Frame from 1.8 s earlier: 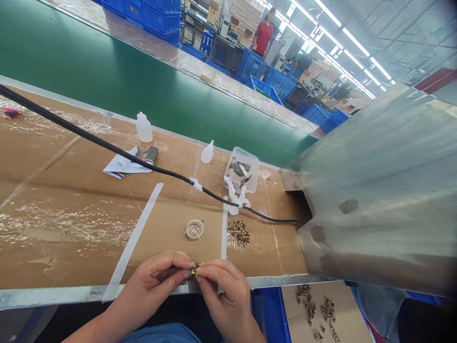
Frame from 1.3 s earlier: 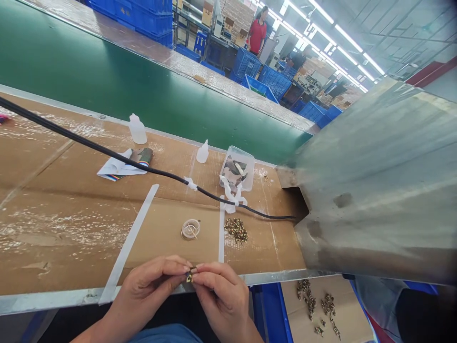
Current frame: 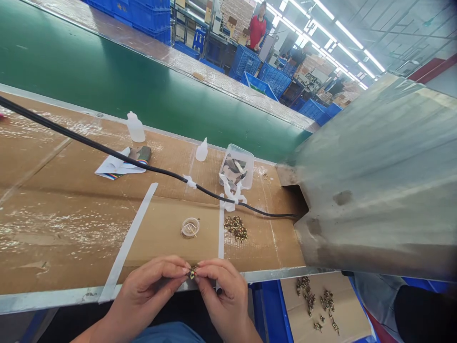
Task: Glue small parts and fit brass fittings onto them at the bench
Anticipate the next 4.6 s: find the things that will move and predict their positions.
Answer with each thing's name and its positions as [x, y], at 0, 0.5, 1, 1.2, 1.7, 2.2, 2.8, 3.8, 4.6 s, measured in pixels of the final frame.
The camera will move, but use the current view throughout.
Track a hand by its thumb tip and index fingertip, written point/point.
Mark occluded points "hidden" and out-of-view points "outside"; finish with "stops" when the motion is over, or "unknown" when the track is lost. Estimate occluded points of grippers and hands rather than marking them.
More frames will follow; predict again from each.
left hand: [178, 278]/[185, 278] [180, 277]/[185, 280] [181, 278]/[186, 280] [181, 278]/[185, 278] [188, 273]/[194, 272] [188, 275]/[191, 281] stops

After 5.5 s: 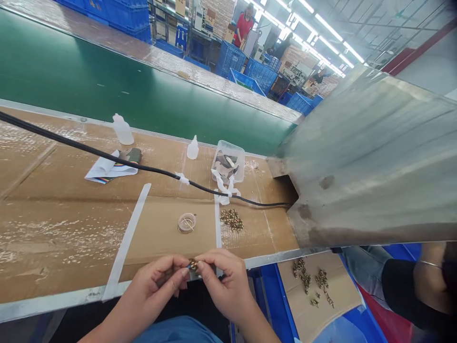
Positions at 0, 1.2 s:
small blue part with brass clasp: [193, 265] [189, 287]
left hand: [188, 269]/[191, 274] [186, 284]/[184, 308]
right hand: [202, 266]/[191, 267] [198, 283]/[191, 284]

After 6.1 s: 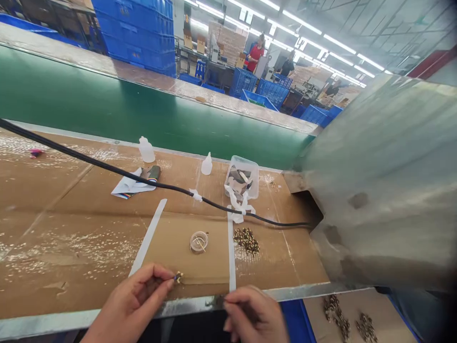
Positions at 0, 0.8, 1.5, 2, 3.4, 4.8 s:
small blue part with brass clasp: [178, 277] [184, 292] [185, 295] [185, 301] [186, 295] [189, 290]
left hand: [171, 281]/[171, 281] [179, 297]/[185, 289] [176, 302]/[184, 295] [173, 310]/[185, 302] [175, 305]/[181, 303] [185, 293]/[187, 302]
right hand: [218, 302]/[214, 304] [194, 292]/[186, 297] [194, 293]/[187, 298] [194, 300]/[185, 303] [196, 295]/[188, 295] [197, 287]/[192, 295]

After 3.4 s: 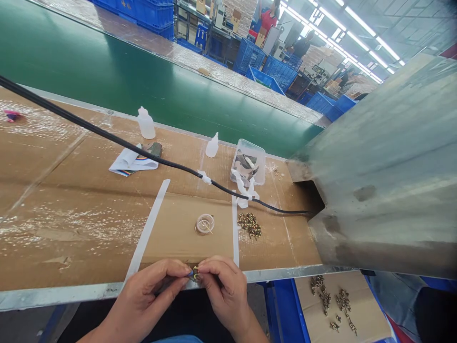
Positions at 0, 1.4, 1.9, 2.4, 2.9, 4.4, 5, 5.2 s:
small blue part with brass clasp: [194, 272] [197, 268] [187, 210] [190, 179] stops
small blue part: hidden hidden hidden [212, 254] [196, 257] [189, 238] stops
thin wooden glue stick: [208, 227] [208, 227] [208, 227] [208, 227] [208, 227] [212, 226] [202, 241] [200, 242]
left hand: [183, 280]/[188, 279] [192, 270]/[194, 278] [184, 213]/[185, 216] [183, 184]/[184, 180] [197, 264]/[202, 256] [192, 244]/[191, 239] stops
right hand: [204, 272]/[196, 272] [204, 266]/[199, 272] [206, 262]/[198, 258] [211, 257]/[209, 246] [200, 260]/[198, 260] [223, 230]/[217, 231] [218, 242]/[213, 245] [215, 245]/[211, 246]

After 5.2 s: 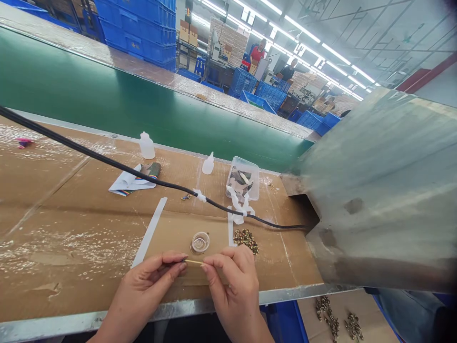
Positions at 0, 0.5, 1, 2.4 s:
thin wooden glue stick: [195, 262] [194, 265] [204, 245] [195, 263]
right hand: [210, 264]/[206, 266] [208, 267]/[202, 269] [214, 248]/[210, 248] [212, 262]/[206, 268]

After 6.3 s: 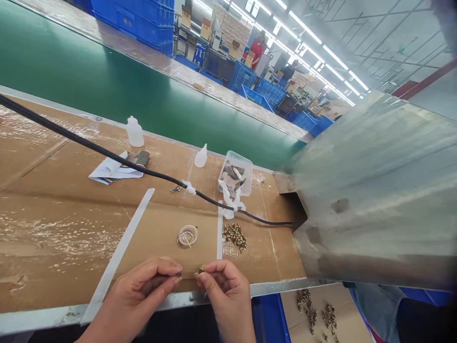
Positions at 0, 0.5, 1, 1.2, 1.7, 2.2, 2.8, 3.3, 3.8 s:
small blue part: [179, 274] [181, 277] [182, 278] [183, 279] [183, 281] [185, 285] stops
brass clasp fitting: [200, 272] [186, 276] [187, 277] [187, 277] [187, 281] [189, 284] stops
left hand: [177, 280]/[179, 278] [175, 282]/[180, 281] [177, 282]/[184, 284] [177, 283]/[184, 285] [179, 284]/[186, 289] [180, 286]/[187, 291] [178, 287]/[184, 298] stops
right hand: [201, 274]/[203, 274] [188, 277]/[187, 281] [192, 275]/[188, 282] [193, 276]/[188, 283] [192, 279]/[189, 285] [197, 285]/[192, 291] [197, 284]/[192, 295] [195, 285]/[190, 293] [195, 285]/[187, 292]

